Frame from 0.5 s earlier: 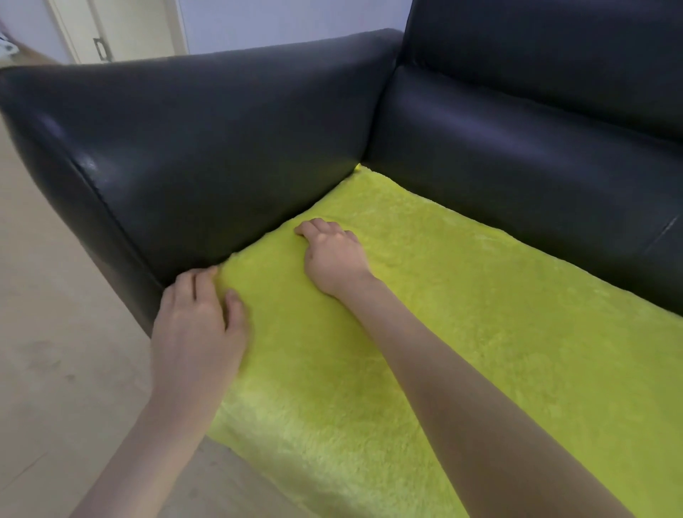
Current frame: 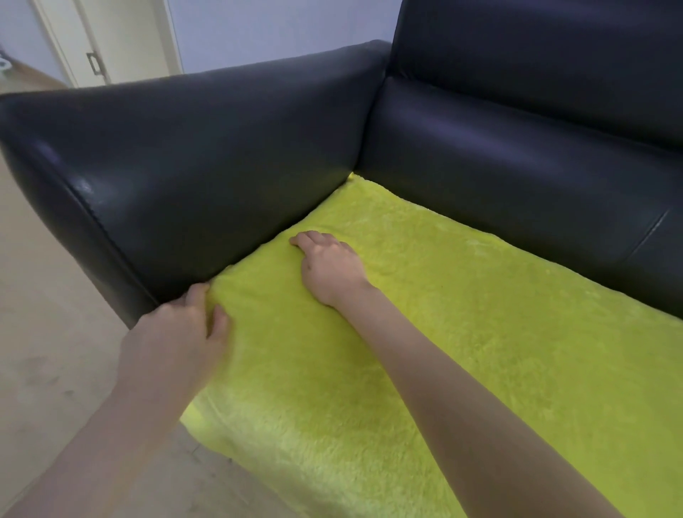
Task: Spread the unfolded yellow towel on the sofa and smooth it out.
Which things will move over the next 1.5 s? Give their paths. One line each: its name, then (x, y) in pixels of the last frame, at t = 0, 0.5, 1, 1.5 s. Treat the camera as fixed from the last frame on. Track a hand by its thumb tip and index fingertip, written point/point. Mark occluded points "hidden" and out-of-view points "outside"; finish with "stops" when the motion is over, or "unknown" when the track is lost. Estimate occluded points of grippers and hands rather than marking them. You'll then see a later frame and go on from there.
yellow towel: (496, 363) (502, 370) (538, 413) (572, 439)
left hand: (217, 304)/(203, 294) (283, 262)/(272, 231) (418, 250)/(410, 220) (598, 323)/(585, 289)
right hand: (311, 253)/(294, 234) (358, 237)/(358, 214) (436, 251)/(445, 233) (647, 348)/(655, 325)

